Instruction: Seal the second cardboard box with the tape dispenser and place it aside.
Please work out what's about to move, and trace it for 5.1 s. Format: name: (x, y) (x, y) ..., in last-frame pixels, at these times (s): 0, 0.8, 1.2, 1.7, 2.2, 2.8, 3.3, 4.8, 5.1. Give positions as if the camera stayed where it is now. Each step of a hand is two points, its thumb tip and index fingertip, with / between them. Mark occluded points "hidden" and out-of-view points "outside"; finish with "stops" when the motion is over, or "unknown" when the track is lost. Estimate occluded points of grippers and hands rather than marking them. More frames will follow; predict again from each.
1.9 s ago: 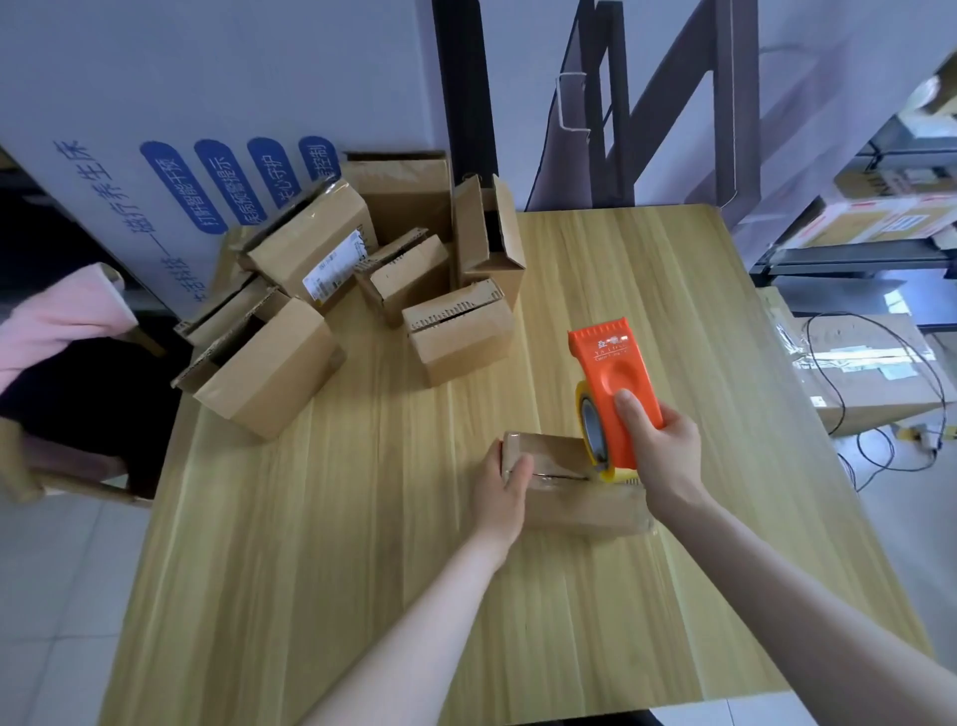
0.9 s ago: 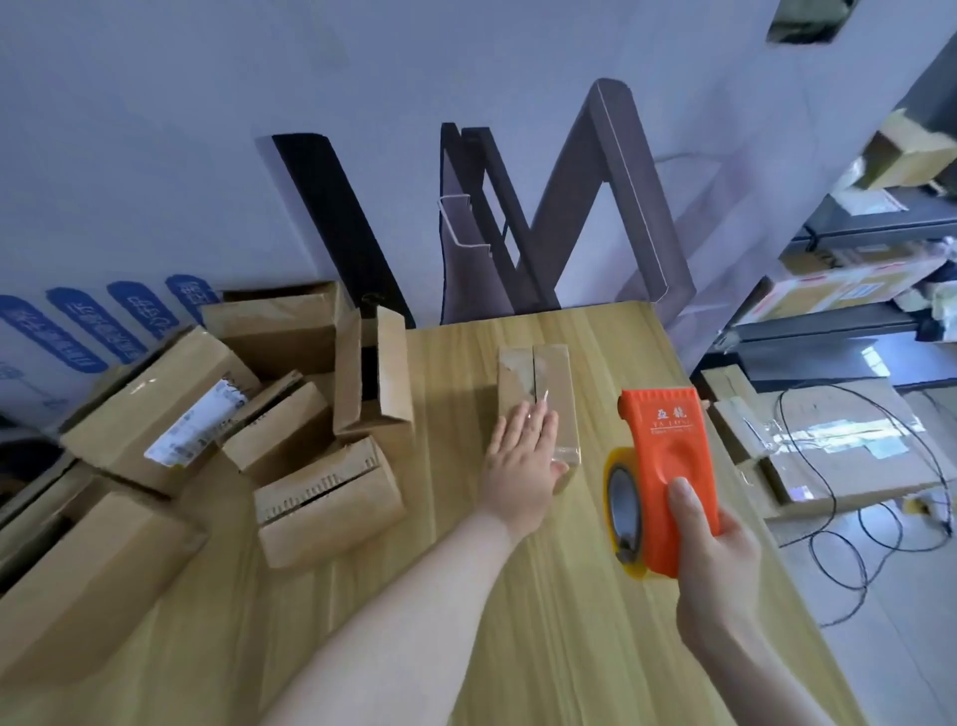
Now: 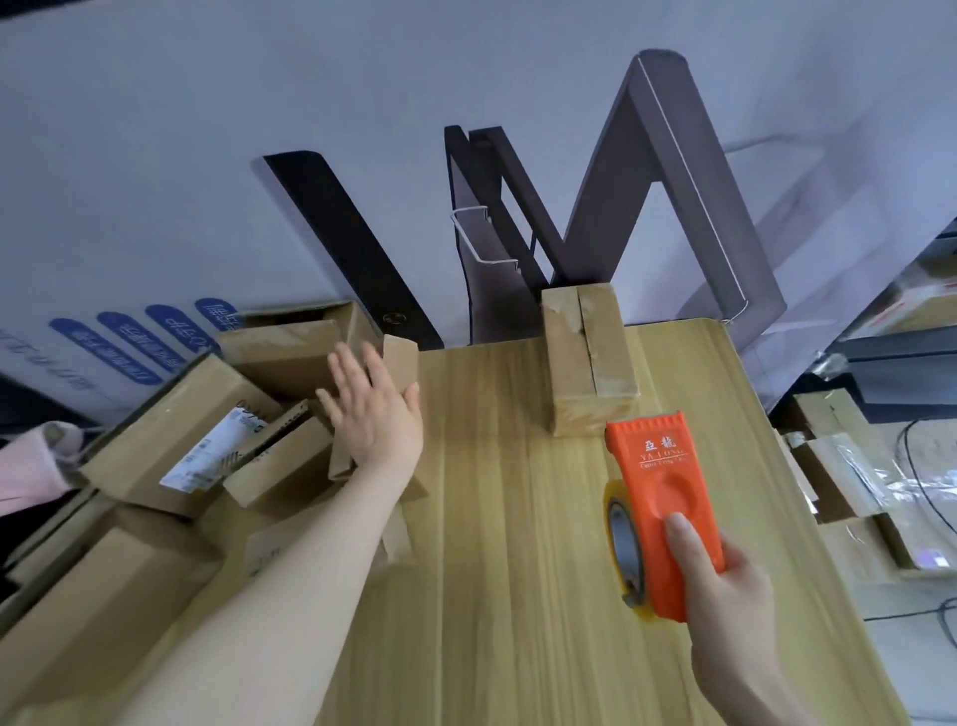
orange tape dispenser: (662, 513) outside outside outside outside outside outside outside outside
oblong cardboard box: (380, 419) outside outside outside outside outside outside outside outside
left hand: (408, 382)/(356, 344) outside/(490, 692) outside outside outside outside outside outside/(298, 724) outside
right hand: (669, 514)/(655, 537) outside outside outside outside outside outside outside outside

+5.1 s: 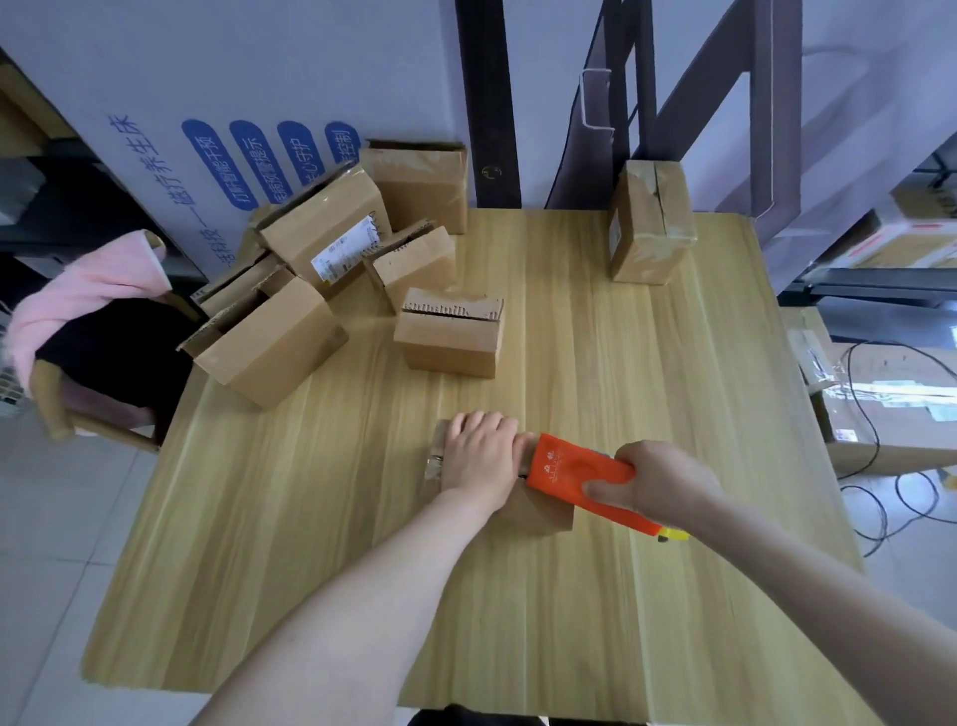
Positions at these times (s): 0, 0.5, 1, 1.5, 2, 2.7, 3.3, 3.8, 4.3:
orange tape dispenser: (595, 485) (675, 512) (634, 501) (642, 499) (633, 475) (613, 476) (681, 512) (642, 517) (611, 501)
oblong cardboard box: (501, 476) (513, 477) (516, 477) (500, 487) (487, 551) (487, 551) (487, 551) (487, 551) (492, 537)
left hand: (523, 428)/(511, 437) (525, 430)/(506, 447) (534, 434)/(514, 447) (548, 461)/(507, 435) (523, 387)/(555, 409) (546, 402)/(541, 405) (457, 405)/(464, 388) (481, 419)/(481, 426) (461, 429)/(445, 425)
right hand: (584, 480)/(617, 486) (676, 516)/(709, 522) (626, 490)/(664, 493) (639, 499)/(670, 515) (635, 491)/(647, 489) (618, 494)/(639, 497) (684, 526)/(708, 531) (632, 509)/(668, 518) (607, 498)/(642, 509)

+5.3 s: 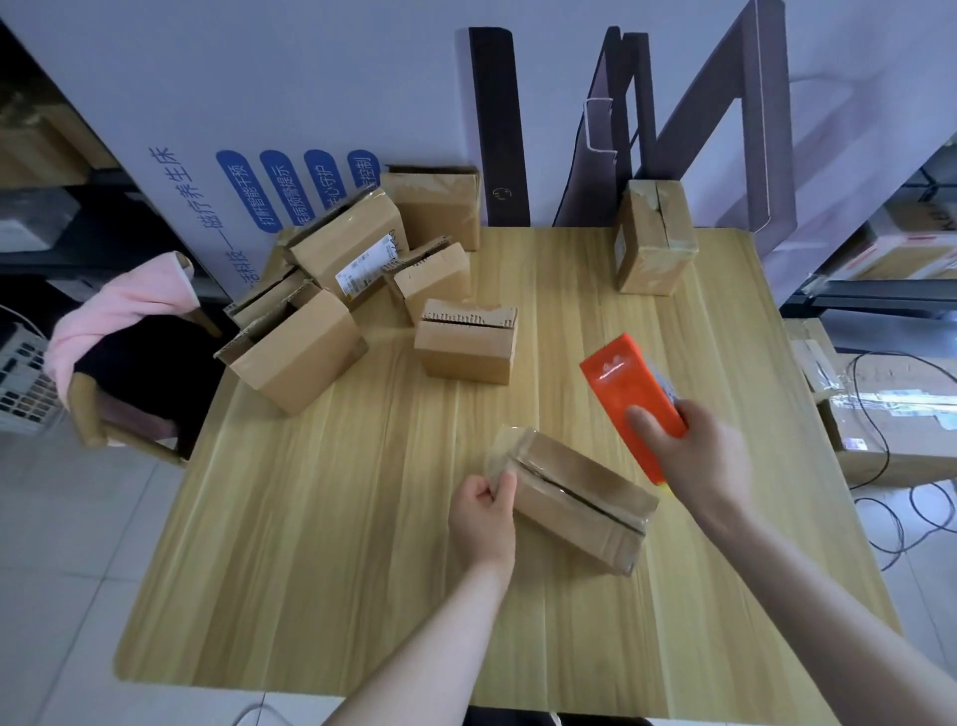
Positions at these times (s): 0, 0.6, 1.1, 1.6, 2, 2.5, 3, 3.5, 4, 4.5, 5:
orange tape dispenser: (636, 404) (595, 424) (631, 424) (633, 429) (648, 423) (646, 450) (624, 460) (609, 450) (649, 451) (655, 496) (628, 488)
oblong cardboard box: (576, 500) (575, 489) (576, 483) (574, 487) (578, 494) (507, 513) (501, 524) (501, 524) (501, 524) (501, 524) (509, 523)
left hand: (507, 472)/(500, 503) (526, 415)/(512, 431) (515, 422)/(527, 430) (507, 448)/(515, 450) (589, 453)/(590, 446) (483, 483)/(461, 471) (571, 393)/(570, 394) (543, 367)/(542, 384) (466, 361)/(474, 353) (487, 414)/(491, 414) (492, 424)/(462, 411)
right hand: (634, 406)/(656, 435) (592, 426)/(608, 450) (632, 425)/(635, 438) (634, 435)/(634, 443) (655, 420)/(648, 445) (650, 451)/(651, 461) (626, 470)/(640, 477) (613, 464)/(626, 468) (647, 455)/(670, 472) (646, 488)/(680, 497) (626, 485)/(659, 497)

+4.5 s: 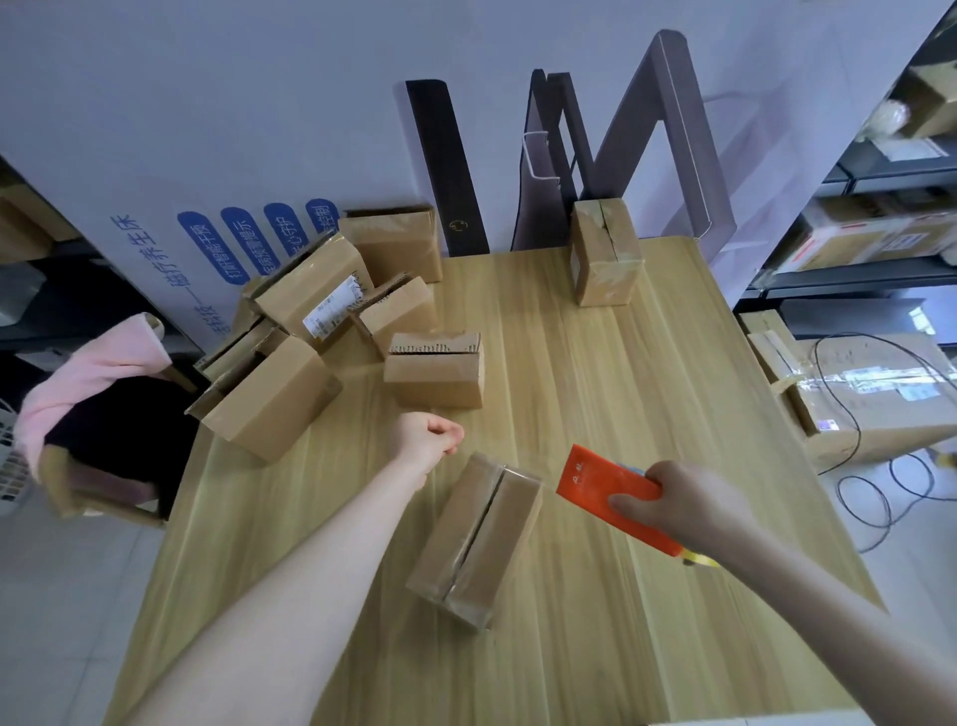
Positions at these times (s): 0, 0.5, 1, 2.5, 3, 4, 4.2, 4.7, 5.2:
orange tape dispenser: (622, 500) (598, 496) (577, 468) (590, 451) (592, 458) (589, 473) (588, 464) (611, 443) (644, 392)
oblong cardboard box: (476, 540) (490, 545) (497, 551) (555, 535) (552, 531) (552, 536) (553, 534) (496, 452) (540, 357)
left hand: (458, 440)/(462, 439) (466, 449)/(437, 439) (481, 471)/(477, 461) (510, 483)/(470, 465) (494, 455)/(495, 473) (487, 464)/(510, 476) (521, 491)/(518, 485) (508, 508)/(504, 470) (564, 390)/(553, 354)
right hand: (612, 493)/(646, 498) (595, 493)/(629, 501) (556, 463)/(567, 469) (596, 447)/(593, 476) (597, 453)/(592, 478) (586, 469)/(588, 493) (587, 452)/(584, 480) (627, 441)/(613, 471) (654, 387)/(638, 410)

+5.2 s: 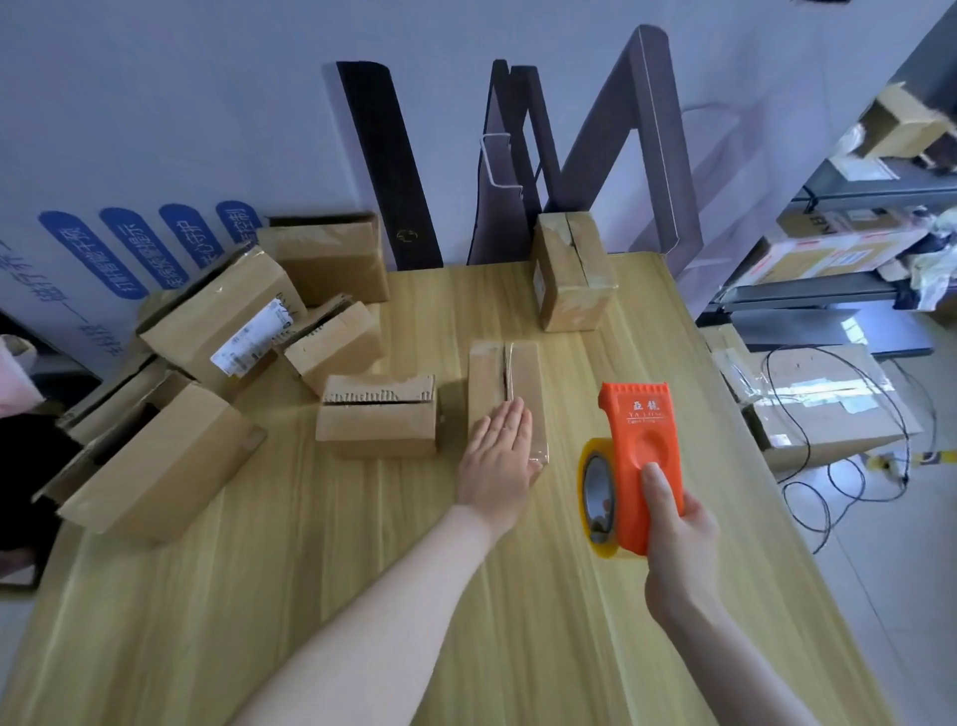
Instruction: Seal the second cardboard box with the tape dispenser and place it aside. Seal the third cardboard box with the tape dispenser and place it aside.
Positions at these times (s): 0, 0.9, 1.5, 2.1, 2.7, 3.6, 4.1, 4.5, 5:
orange tape dispenser: (639, 469) (646, 359) (608, 450) (566, 617) (540, 658) (481, 640) (577, 646) (563, 632) (500, 621)
oblong cardboard box: (507, 404) (518, 267) (516, 275) stops
small cardboard box with printed flap: (377, 415) (377, 415) (396, 445) (448, 592) stops
left hand: (537, 447)/(523, 400) (540, 274)/(536, 244) (417, 409)/(412, 395) (479, 550)/(479, 516) (440, 525)/(447, 490) (327, 514)/(345, 511) (418, 516)/(447, 548) (456, 551)/(450, 539) (413, 524)/(412, 513)
right hand: (650, 463)/(632, 492) (654, 355)/(644, 371) (618, 447)/(606, 475) (561, 616)/(562, 624) (546, 693)/(547, 653) (471, 650)/(520, 649) (584, 683)/(581, 621) (565, 649)/(577, 637) (499, 639)/(531, 635)

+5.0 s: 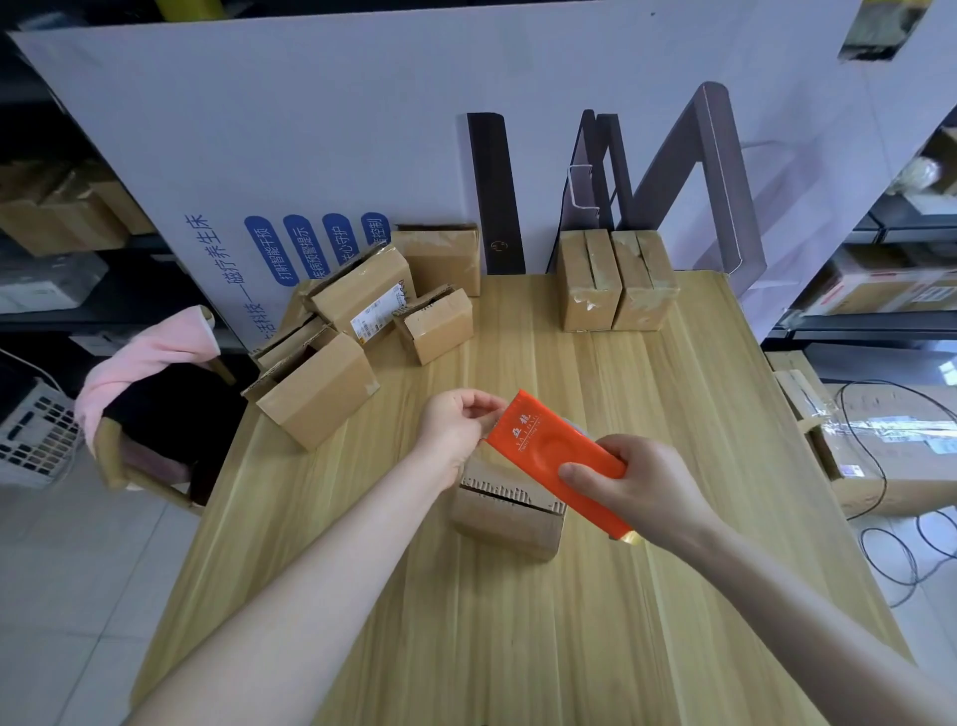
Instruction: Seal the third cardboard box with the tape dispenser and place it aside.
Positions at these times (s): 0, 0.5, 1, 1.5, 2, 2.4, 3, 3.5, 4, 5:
orange tape dispenser: (562, 463) (551, 474) (640, 531) (613, 524) (603, 516) (597, 519) (600, 525) (651, 542) (616, 528) (638, 484)
small cardboard box with printed flap: (508, 510) (508, 510) (508, 510) (508, 510) (508, 510) (508, 510) (511, 503) (510, 506) (511, 504) (515, 529)
left hand: (503, 414)/(503, 406) (459, 411)/(463, 409) (449, 469)/(449, 466) (443, 472)/(441, 474) (457, 480)/(459, 481) (440, 473)/(443, 466) (540, 469)/(541, 468) (541, 467)/(528, 484) (541, 467)/(529, 484) (552, 398)/(578, 427)
right hand: (561, 469)/(583, 478) (550, 476)/(584, 493) (624, 529)/(653, 530) (596, 522)/(626, 522) (588, 512)/(621, 515) (584, 517)/(619, 521) (590, 520)/(619, 526) (650, 546)/(675, 552) (604, 516)/(636, 524) (637, 493)/(650, 497)

